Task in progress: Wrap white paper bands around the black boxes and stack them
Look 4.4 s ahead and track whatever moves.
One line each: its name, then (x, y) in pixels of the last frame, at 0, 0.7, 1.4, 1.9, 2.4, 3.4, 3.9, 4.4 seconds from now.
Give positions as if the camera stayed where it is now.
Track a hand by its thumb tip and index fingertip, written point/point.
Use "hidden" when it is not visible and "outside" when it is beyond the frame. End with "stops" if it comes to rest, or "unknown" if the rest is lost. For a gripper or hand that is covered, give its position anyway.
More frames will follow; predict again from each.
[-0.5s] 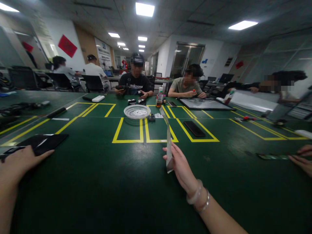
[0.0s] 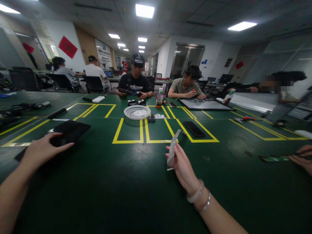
flat black box (glossy base plate): hidden (135, 165) (131, 165) (131, 165) (132, 164) (56, 141) (40, 147) (22, 153)
white paper band: (173, 144) (173, 139) (134, 170) (134, 170) (132, 170) (59, 142) (52, 145) (46, 148)
right hand: (173, 145)/(173, 142) (172, 146)/(174, 139) (158, 171)/(146, 168) (153, 177)/(145, 170) (158, 164)/(151, 154) (159, 164)/(152, 158) (158, 168)/(152, 167) (157, 170)/(151, 169)

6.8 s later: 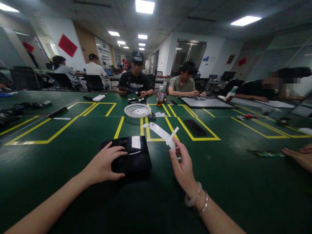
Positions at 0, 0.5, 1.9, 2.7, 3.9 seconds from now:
flat black box (glossy base plate): (127, 156) (139, 171) (134, 168) (120, 151) (33, 149)
white paper band: (162, 134) (143, 149) (134, 174) (115, 156) (47, 147)
left hand: (122, 173)/(127, 154) (133, 190)/(141, 169) (128, 186)/(137, 168) (119, 168)/(122, 148) (60, 145)/(44, 155)
right hand: (172, 151)/(172, 138) (159, 162)/(154, 153) (151, 174)/(150, 175) (158, 162)/(154, 162) (155, 167)/(152, 168)

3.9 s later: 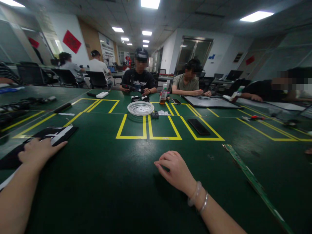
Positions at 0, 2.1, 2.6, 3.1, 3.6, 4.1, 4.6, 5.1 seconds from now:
flat black box (glossy base plate): (40, 142) (45, 140) (108, 138) (142, 166) stops
white paper band: (53, 141) (137, 158) (167, 131) (177, 135) (151, 123) (138, 171) (139, 170) (136, 171)
left hand: (65, 140)/(50, 149) (64, 143)/(56, 145) (110, 147)/(106, 134) (134, 185)/(144, 161) (136, 183)/(143, 169) (134, 173)/(140, 172) (135, 180)/(141, 169) (136, 187)/(144, 159)
right hand: (158, 164)/(155, 166) (157, 169)/(152, 160) (179, 141)/(176, 137) (181, 141)/(176, 138) (163, 156)/(158, 146) (155, 175)/(148, 174) (154, 179)/(149, 175) (159, 164)/(154, 159)

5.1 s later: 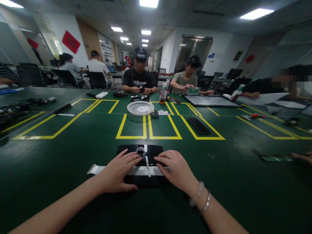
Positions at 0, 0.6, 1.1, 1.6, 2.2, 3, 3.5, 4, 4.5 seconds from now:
flat black box (glossy base plate): (140, 165) (103, 136) (44, 140) (42, 142) (37, 147) (37, 147) (38, 143) (51, 141) (137, 158)
white paper band: (136, 171) (101, 142) (52, 141) (69, 139) (92, 137) (139, 168) (139, 152) (155, 138) (177, 120)
left hand: (136, 188)/(144, 159) (107, 147)/(105, 133) (65, 140)/(51, 141) unknown
right hand: (160, 164)/(154, 159) (163, 159)/(157, 149) (162, 160)/(156, 151) (161, 161)/(155, 153) (161, 163)/(154, 153) (153, 176)/(148, 163) (157, 165)/(154, 154) (166, 151)/(165, 143) (182, 141)/(182, 135)

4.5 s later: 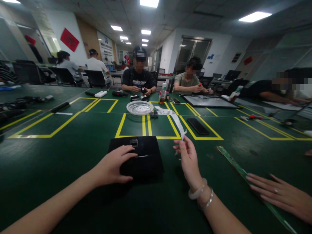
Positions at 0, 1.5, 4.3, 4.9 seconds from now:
flat black box (glossy base plate): (136, 158) (138, 162) (41, 142) (41, 142)
white paper band: (176, 120) (137, 168) (71, 138) (135, 170)
left hand: (128, 175)/(136, 154) (130, 171)/(138, 169) (78, 140)/(75, 138) (128, 175)/(133, 163)
right hand: (181, 141)/(181, 135) (156, 172)/(154, 172) (161, 161)/(155, 156) (154, 174)/(147, 168)

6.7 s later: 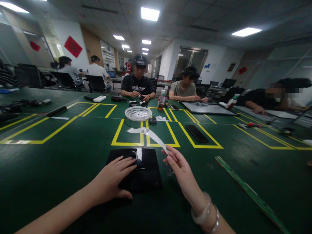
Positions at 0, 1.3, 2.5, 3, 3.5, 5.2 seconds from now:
flat black box (glossy base plate): (135, 169) (128, 171) (11, 150) (4, 154) outside (46, 146)
white paper band: (153, 136) (131, 174) (34, 149) (33, 150) hidden (171, 141)
left hand: (131, 198)/(138, 167) (125, 184)/(130, 175) (61, 141)/(53, 141) (51, 146)/(29, 152) unknown
right hand: (168, 155)/(166, 146) (152, 181)/(147, 176) (159, 170)/(152, 164) (158, 171)/(151, 165) (157, 172)/(150, 166) (172, 151)/(173, 145)

